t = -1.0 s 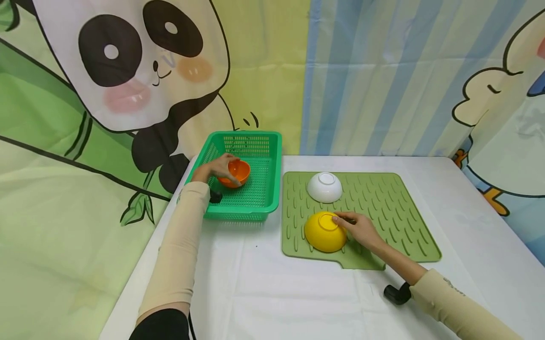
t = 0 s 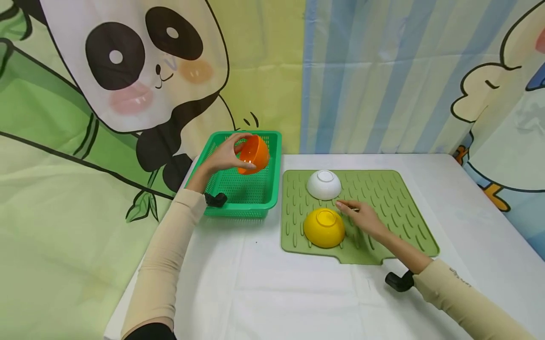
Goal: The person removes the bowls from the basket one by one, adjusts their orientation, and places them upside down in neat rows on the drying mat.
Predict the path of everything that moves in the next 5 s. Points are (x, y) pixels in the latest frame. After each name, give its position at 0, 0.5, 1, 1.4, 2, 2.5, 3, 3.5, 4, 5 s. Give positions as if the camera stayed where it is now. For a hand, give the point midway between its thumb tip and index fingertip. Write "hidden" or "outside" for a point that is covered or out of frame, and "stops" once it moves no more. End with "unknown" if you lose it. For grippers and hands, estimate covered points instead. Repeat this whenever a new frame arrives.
orange plastic bowl: (253, 155) (306, 168) (330, 199) (330, 206) (332, 195) (352, 191) (384, 200) (392, 219) (391, 224) (390, 226)
left hand: (251, 150) (296, 163) (317, 195) (318, 202) (322, 193) (344, 192) (377, 202) (385, 223) (382, 226) (380, 227)
right hand: (336, 204) (333, 199) (333, 206) (332, 211) (339, 203) (367, 193) (401, 199) (405, 218) (403, 222) (406, 225)

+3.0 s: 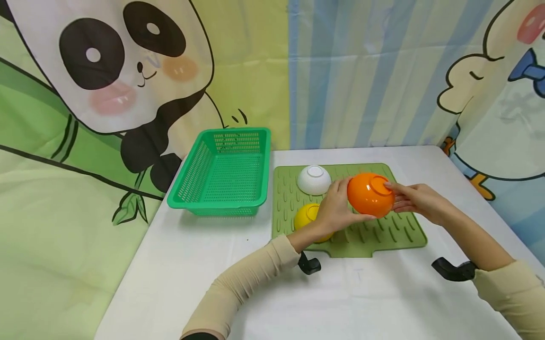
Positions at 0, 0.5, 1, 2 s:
orange plastic bowl: (370, 195) (380, 213) (379, 218) (378, 219)
left hand: (364, 197) (373, 217) (370, 220) (369, 220)
right hand: (387, 193) (392, 211) (391, 216) (394, 218)

